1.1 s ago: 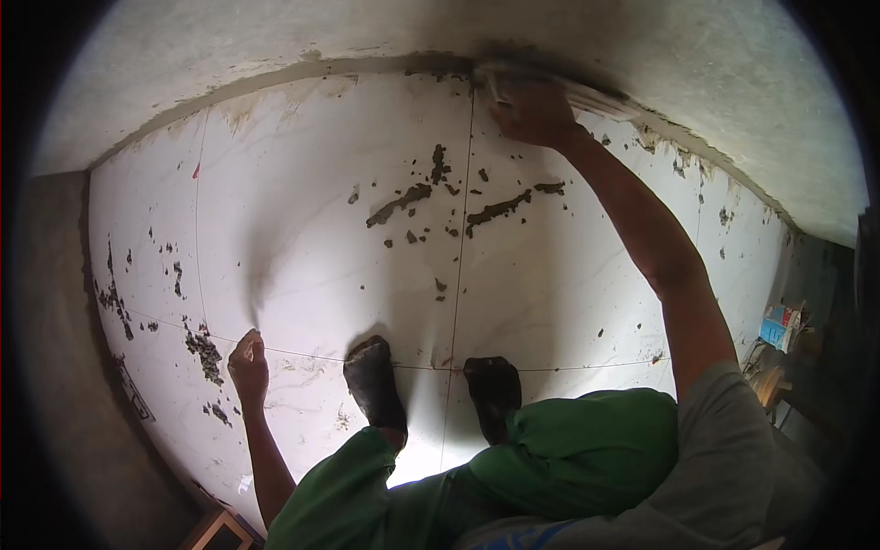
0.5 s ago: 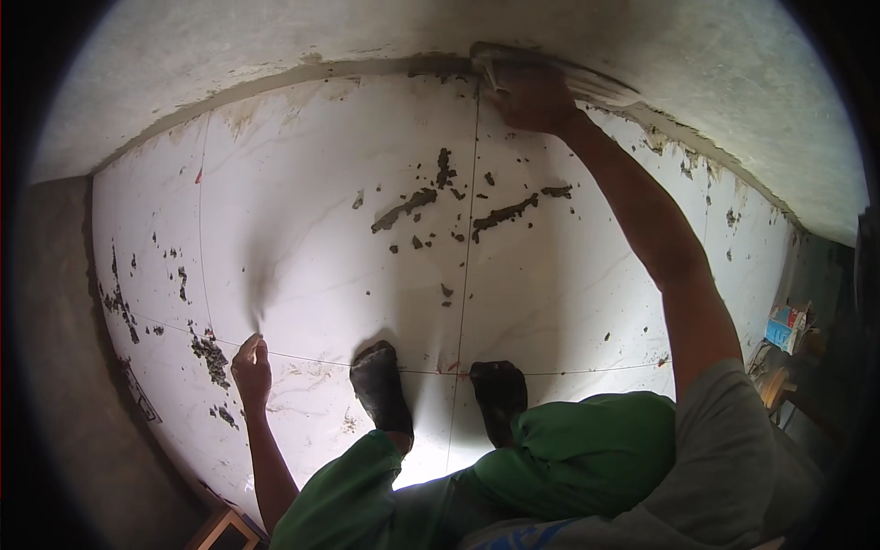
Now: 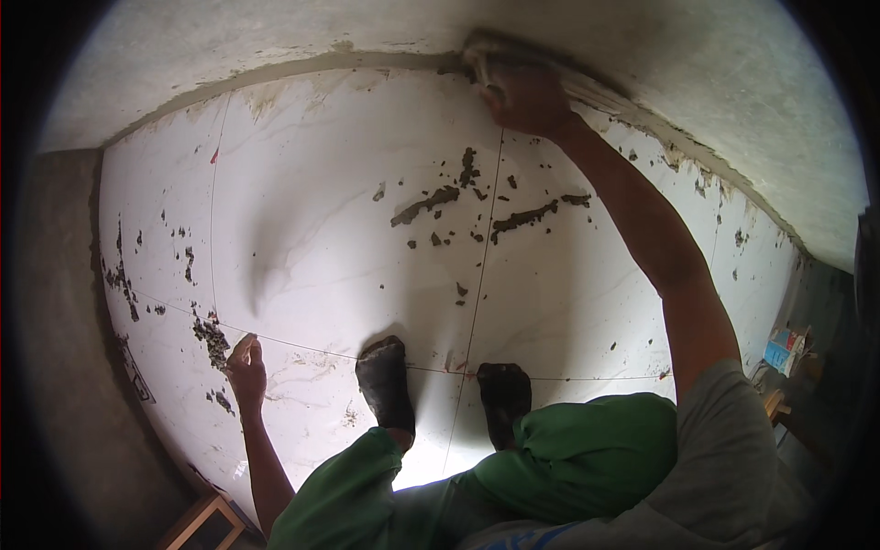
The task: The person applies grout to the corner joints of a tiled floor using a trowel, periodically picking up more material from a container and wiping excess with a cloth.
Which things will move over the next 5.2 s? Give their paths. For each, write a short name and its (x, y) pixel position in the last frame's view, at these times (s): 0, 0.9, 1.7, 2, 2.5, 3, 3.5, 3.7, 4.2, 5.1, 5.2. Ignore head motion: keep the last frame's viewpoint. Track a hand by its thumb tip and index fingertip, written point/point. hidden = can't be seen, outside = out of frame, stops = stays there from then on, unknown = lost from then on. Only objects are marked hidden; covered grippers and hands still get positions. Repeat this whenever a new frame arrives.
rectangular metal trowel: (547, 74) (413, 61) (606, 111) (507, 65) (710, 170) (588, 252) (544, 333) (594, 299) (534, 245) (556, 236) (501, 262)
left hand: (254, 343)/(252, 335) (266, 296)/(268, 282) (219, 370)/(218, 365) (248, 292)/(245, 281) (187, 382)/(189, 375) (405, 277)/(397, 268) (438, 292)/(441, 280) (441, 295)/(446, 285) (389, 222)/(386, 200) (307, 205)/(305, 185) (342, 200)/(341, 180)
right hand: (480, 88)/(495, 81) (347, 96)/(363, 83) (546, 106)/(546, 75) (442, 91)/(452, 82) (670, 153)/(671, 136) (539, 274)/(540, 263) (509, 318)/(516, 330) (579, 264)/(580, 253) (512, 204)/(514, 196) (515, 197)/(517, 183) (463, 259)/(462, 242)

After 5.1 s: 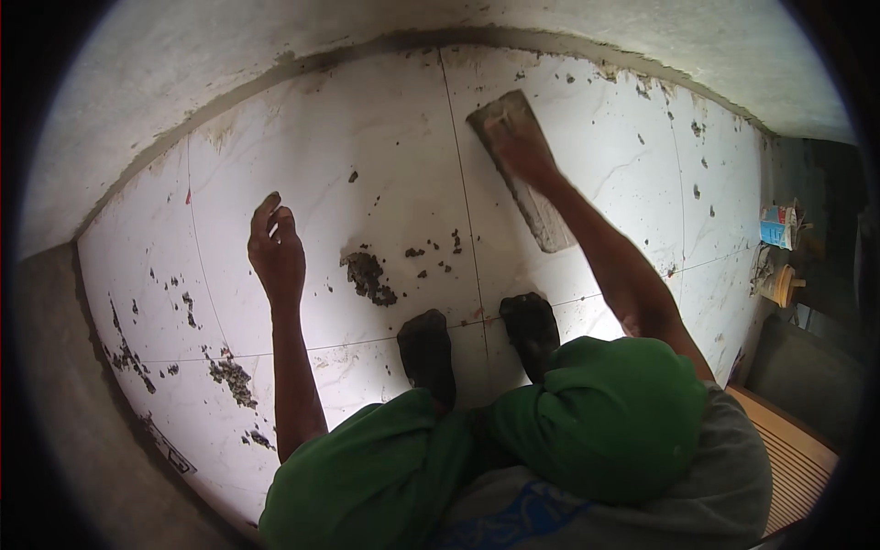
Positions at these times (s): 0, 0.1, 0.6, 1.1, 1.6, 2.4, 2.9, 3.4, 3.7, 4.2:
rectangular metal trowel: (524, 168) (482, 207) (655, 189) (607, 126) (486, 150) (476, 36) (421, 37) (495, 24) (437, 34) (477, 32)
left hand: (292, 203)/(285, 188) (323, 189)/(317, 172) (318, 147)/(316, 129) (453, 277)/(405, 267) (192, 347)/(364, 263) (361, 135)/(331, 112) unknown
right hand: (476, 144)/(475, 133) (448, 215)/(442, 201) (626, 152)/(626, 140) (621, 70)/(617, 88) (551, 127)/(533, 129) (542, 49)/(524, 44) (495, 41)/(468, 40) (554, 42)/(528, 34) (513, 46)/(490, 40) (540, 49)/(512, 40)

